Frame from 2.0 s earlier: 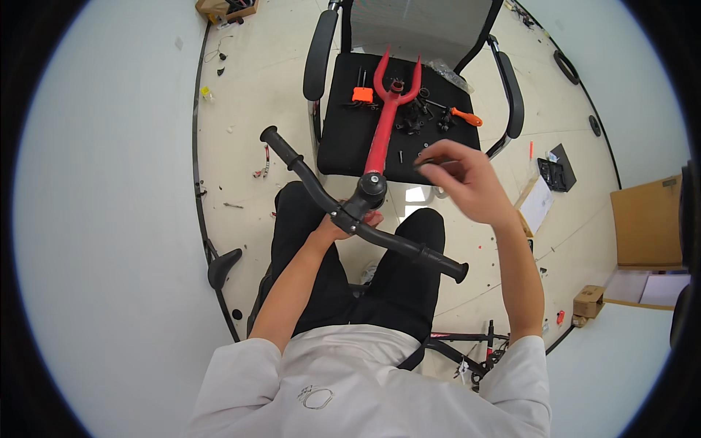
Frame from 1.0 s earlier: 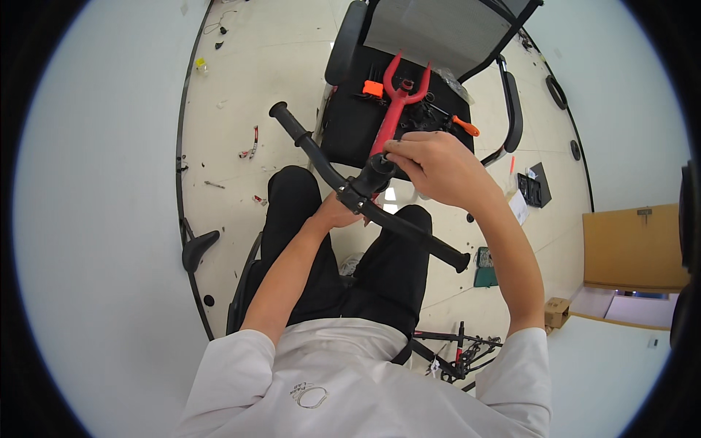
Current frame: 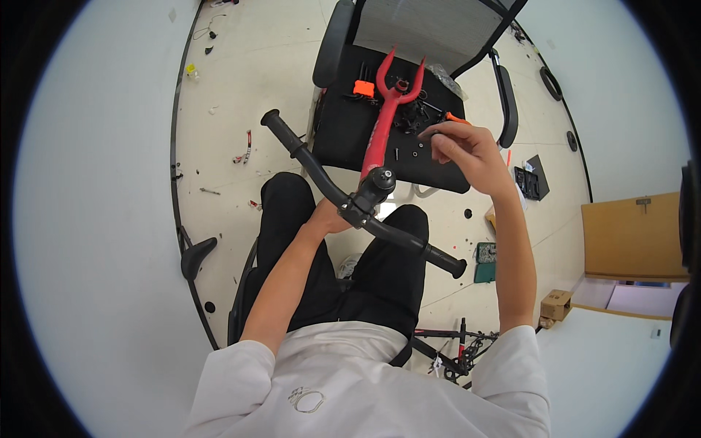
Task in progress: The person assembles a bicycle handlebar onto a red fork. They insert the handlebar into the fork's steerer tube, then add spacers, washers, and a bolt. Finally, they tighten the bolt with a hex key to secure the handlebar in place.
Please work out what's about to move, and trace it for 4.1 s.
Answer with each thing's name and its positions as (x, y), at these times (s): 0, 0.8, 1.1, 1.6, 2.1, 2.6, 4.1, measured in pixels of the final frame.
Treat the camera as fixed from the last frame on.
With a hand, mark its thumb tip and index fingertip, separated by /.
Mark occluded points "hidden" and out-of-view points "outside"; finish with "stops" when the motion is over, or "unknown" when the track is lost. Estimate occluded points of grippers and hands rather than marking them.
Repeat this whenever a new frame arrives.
red bicycle frame with black handlebar: (372, 164) (372, 182) (371, 180) (362, 186) (370, 200) (379, 194) (383, 179)
short black hex key: hidden (435, 168) (429, 170) (450, 132) (432, 158) stops
long dark hex key: hidden hidden hidden hidden hidden (458, 126) (405, 240)
left hand: (374, 213)/(364, 210) (363, 222)/(350, 217) (360, 221)/(349, 216) (350, 221)/(343, 218) (364, 226)/(351, 225) (363, 227)/(352, 222) (374, 222)/(360, 216)
right hand: (433, 144)/(424, 142) (456, 151)/(446, 147) (427, 175)/(427, 164) (443, 144)/(442, 142) (426, 123)/(429, 119) (454, 144)/(454, 142) (419, 211)/(419, 194)

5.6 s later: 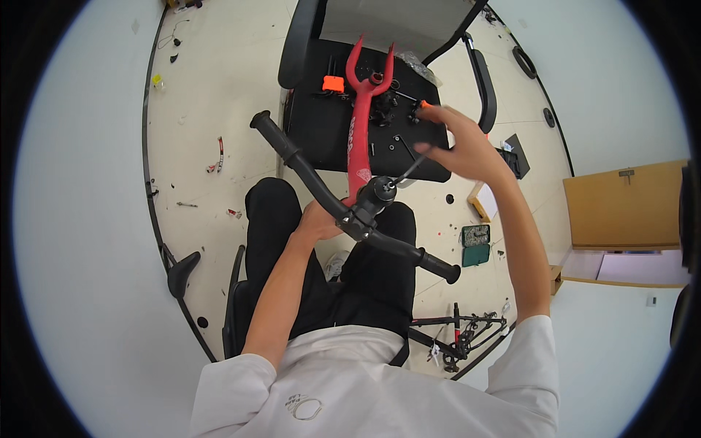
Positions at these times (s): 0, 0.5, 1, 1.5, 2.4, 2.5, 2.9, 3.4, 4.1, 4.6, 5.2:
long dark hex key: (414, 166) (414, 187) (397, 250) (409, 147) (417, 167) (419, 179) (412, 217) (371, 144) (379, 218) (387, 139) (379, 221)
left hand: (365, 218)/(343, 214) (363, 221)/(336, 218) (354, 221)/(338, 216) (356, 218)/(333, 221) (360, 220)/(335, 219) (355, 220)/(335, 220) (350, 220)/(339, 220) (360, 217)/(336, 215) (350, 218)/(335, 217) (360, 216)/(337, 215) (357, 219)/(343, 211)
right hand: (420, 150)/(421, 112) (407, 206)/(376, 129) (360, 213)/(334, 124) (422, 128)/(422, 104) (434, 147)/(423, 148) (447, 180)/(444, 174) (411, 267)/(416, 256) (323, 111)/(347, 113) (374, 274)/(377, 267) (367, 100)/(386, 113) (363, 279)/(369, 271)

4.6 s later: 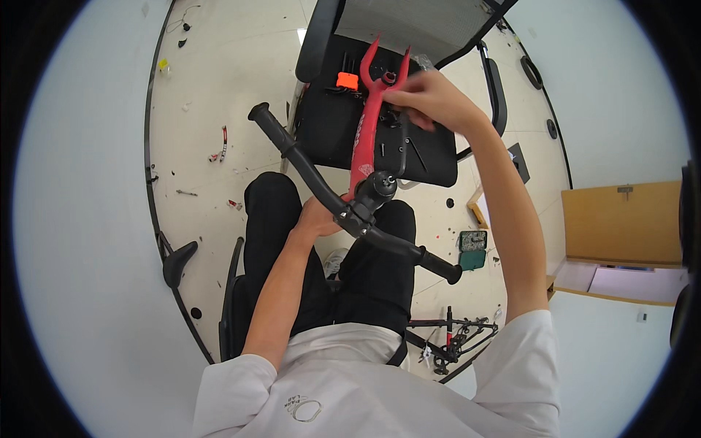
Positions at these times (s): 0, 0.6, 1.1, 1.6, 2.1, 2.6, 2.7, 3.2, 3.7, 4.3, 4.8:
long dark hex key: (404, 142) (396, 224) (405, 145) (401, 211) (413, 156) (412, 165) (411, 167) (410, 178) (389, 205) (399, 175) (358, 153)
left hand: (367, 216)/(343, 213) (363, 219)/(350, 209) (365, 214)/(342, 213) (350, 219)/(339, 213) (361, 213)/(341, 211) (354, 211)/(347, 198) (353, 215)/(341, 212) (361, 213)/(343, 210) (358, 211)/(346, 206) (356, 210)/(351, 208) (358, 206)/(343, 210)
right hand: (388, 101)/(405, 116) (375, 282)/(383, 273) (400, 105)/(414, 120) (396, 255)/(392, 244) (405, 123)/(415, 128) (362, 170)/(366, 159) (395, 153)/(413, 163) (417, 175)/(425, 185) (413, 226)/(394, 219) (404, 167)/(395, 153) (416, 187)/(414, 183)

